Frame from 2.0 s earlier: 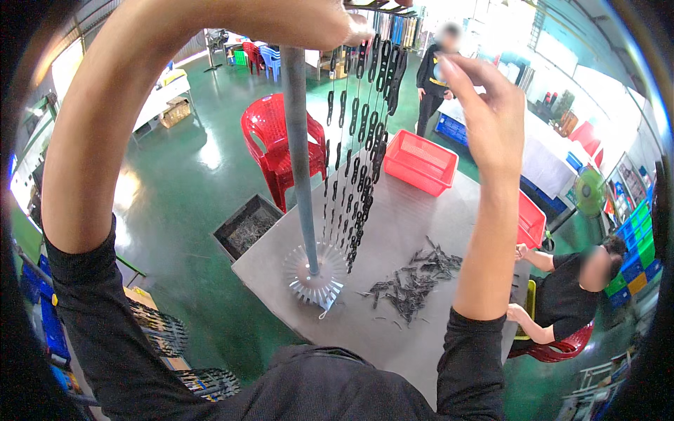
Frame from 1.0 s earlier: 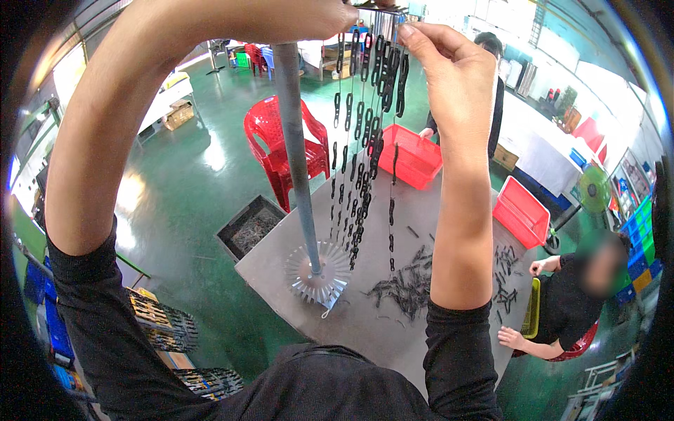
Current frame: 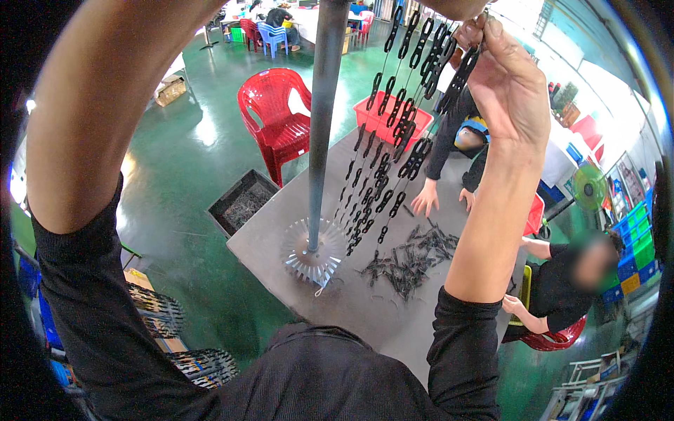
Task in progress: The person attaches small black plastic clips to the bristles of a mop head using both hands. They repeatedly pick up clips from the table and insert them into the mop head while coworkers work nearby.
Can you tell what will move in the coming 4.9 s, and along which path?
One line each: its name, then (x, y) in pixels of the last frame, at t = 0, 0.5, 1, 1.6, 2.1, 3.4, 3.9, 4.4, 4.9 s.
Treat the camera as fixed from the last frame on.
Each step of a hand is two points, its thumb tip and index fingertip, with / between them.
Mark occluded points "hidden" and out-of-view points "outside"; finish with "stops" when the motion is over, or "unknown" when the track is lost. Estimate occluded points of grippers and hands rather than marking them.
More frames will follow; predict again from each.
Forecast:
metal pole rack with spoked discs: (320, 132) (300, 115) (312, 115) (311, 123) (300, 132) (282, 122) (316, 122) (301, 122) (307, 121)
strand of black clips: (419, 158) (468, 210) hidden hidden hidden hidden hidden hidden hidden
strand of black clips: hidden hidden hidden (421, 146) (411, 150) (480, 179) hidden hidden hidden
right hand: (507, 33)/(481, 19) (530, 134)/(530, 133) (431, 4)/(433, 11) (436, 6)/(433, 3) (459, 2)/outside (532, 111)/(529, 110) (446, 29)/(445, 25) (472, 33)/(453, 36) outside

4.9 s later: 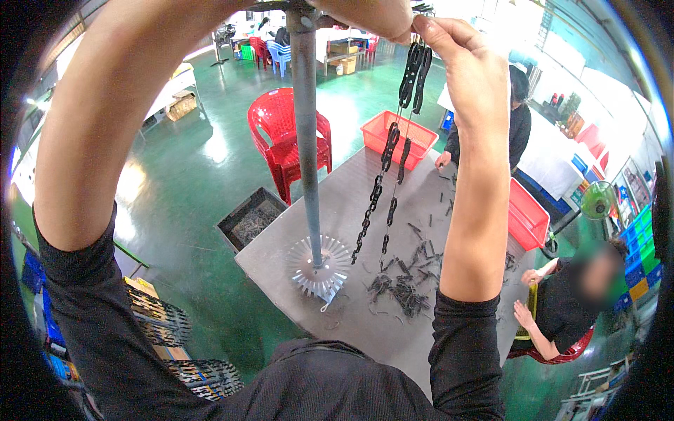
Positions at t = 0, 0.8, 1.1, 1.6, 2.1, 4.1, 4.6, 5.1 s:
metal pole rack with spoked discs: (306, 147) (336, 141) (325, 149) (321, 151) (330, 153) hidden (210, 146) (90, 152)
strand of black clips: (402, 166) (429, 184) (433, 186) hidden hidden hidden hidden hidden
strand of black clips: hidden (391, 154) (391, 154) (408, 159) (420, 176) hidden hidden hidden
left hand: (381, 26)/(342, 20) (335, 21)/(342, 17) (383, 18)/(398, 20) (384, 6)/(401, 28) (406, 17)/(423, 28) unknown
right hand: (420, 22)/(417, 21) (496, 47)/(477, 38) (506, 68)/(484, 57) (444, 35)/(436, 36) (473, 47)/(451, 43) (292, 153)/(303, 114) (129, 108)/(148, 112) (93, 128)/(101, 131)

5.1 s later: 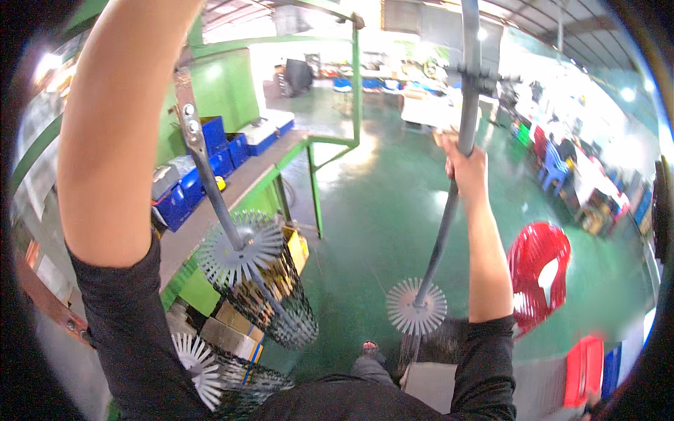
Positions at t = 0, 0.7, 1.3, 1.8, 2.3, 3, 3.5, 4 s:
metal pole rack with spoked discs: (453, 200) (399, 159) (375, 165) (367, 180) (346, 198) stops
spoked rack full of black clips: (263, 282) (263, 282) (263, 282) (263, 282) (263, 282) (270, 286) (278, 282) (281, 290)
right hand: (449, 140)/(454, 155) (389, 177)/(395, 178) (364, 182)/(366, 182) (363, 178)/(366, 176) (358, 207)/(361, 206) (219, 191)/(227, 188) (239, 210)/(250, 201) (237, 217)/(244, 207)

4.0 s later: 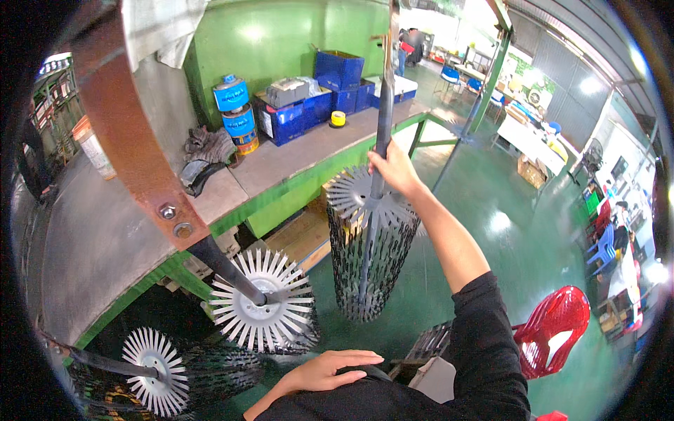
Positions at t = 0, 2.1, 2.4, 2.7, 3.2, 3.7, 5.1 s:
spoked rack full of black clips: (369, 240) hidden outside hidden hidden outside outside
left hand: (363, 378)/(380, 361) outside outside unknown

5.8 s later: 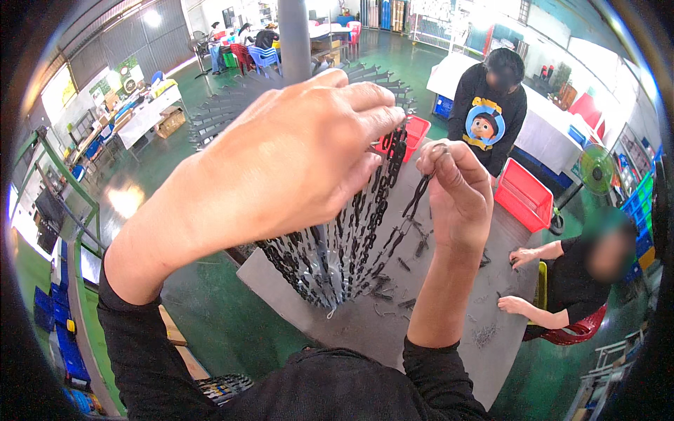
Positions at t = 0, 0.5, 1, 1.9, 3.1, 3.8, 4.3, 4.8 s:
spoked rack full of black clips: (318, 234) (324, 232) (321, 241) (338, 244) (323, 220) (314, 234) (324, 230) (321, 230)
strand of black clips: hidden (398, 233) (403, 235) (413, 238) (432, 241) hidden hidden hidden
left hand: (365, 157)/(394, 115) (359, 161)/(392, 115) (347, 142)/(384, 116) (381, 147)/(426, 128) (335, 126)/(393, 109) (352, 153)/(399, 115) (350, 146)/(403, 121) (352, 139)/(409, 123)
right hand: (430, 157)/(424, 150) (407, 139)/(411, 131) (406, 136)/(398, 134) (440, 154)/(432, 153) (491, 156)/(482, 157) (396, 144)/(404, 139) (408, 146)/(405, 143) (446, 158)/(430, 159)

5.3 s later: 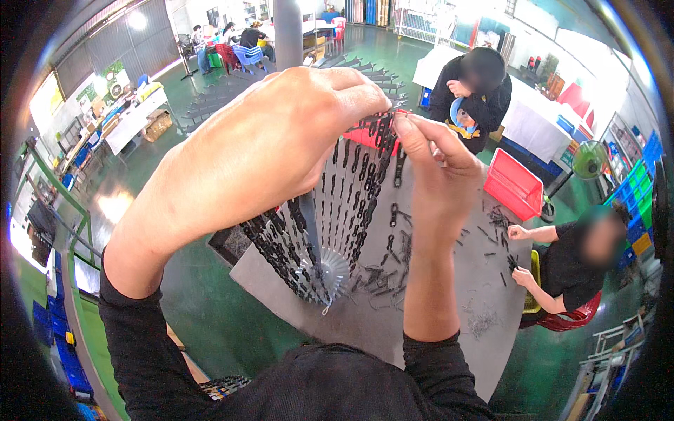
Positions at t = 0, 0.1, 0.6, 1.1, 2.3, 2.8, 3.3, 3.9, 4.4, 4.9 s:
strand of black clips: hidden hidden hidden hidden hidden hidden hidden hidden (372, 213) (390, 223)
left hand: (321, 130)/(379, 100) (323, 129)/(381, 96) (339, 128)/(376, 97) (317, 114)/(366, 91) (308, 114)/(351, 92) (316, 121)/(365, 100) (320, 123)/(371, 97) (322, 125)/(370, 98) (331, 124)/(384, 105) (317, 112)/(371, 92)
right hand: (406, 127)/(408, 121) (398, 125)/(402, 119) (388, 121)/(396, 116) (432, 130)/(425, 123) (369, 119)/(367, 118) (387, 127)/(377, 131) (382, 125)/(384, 118) (390, 121)/(388, 120) (403, 129)/(396, 119) (423, 135)/(415, 132)

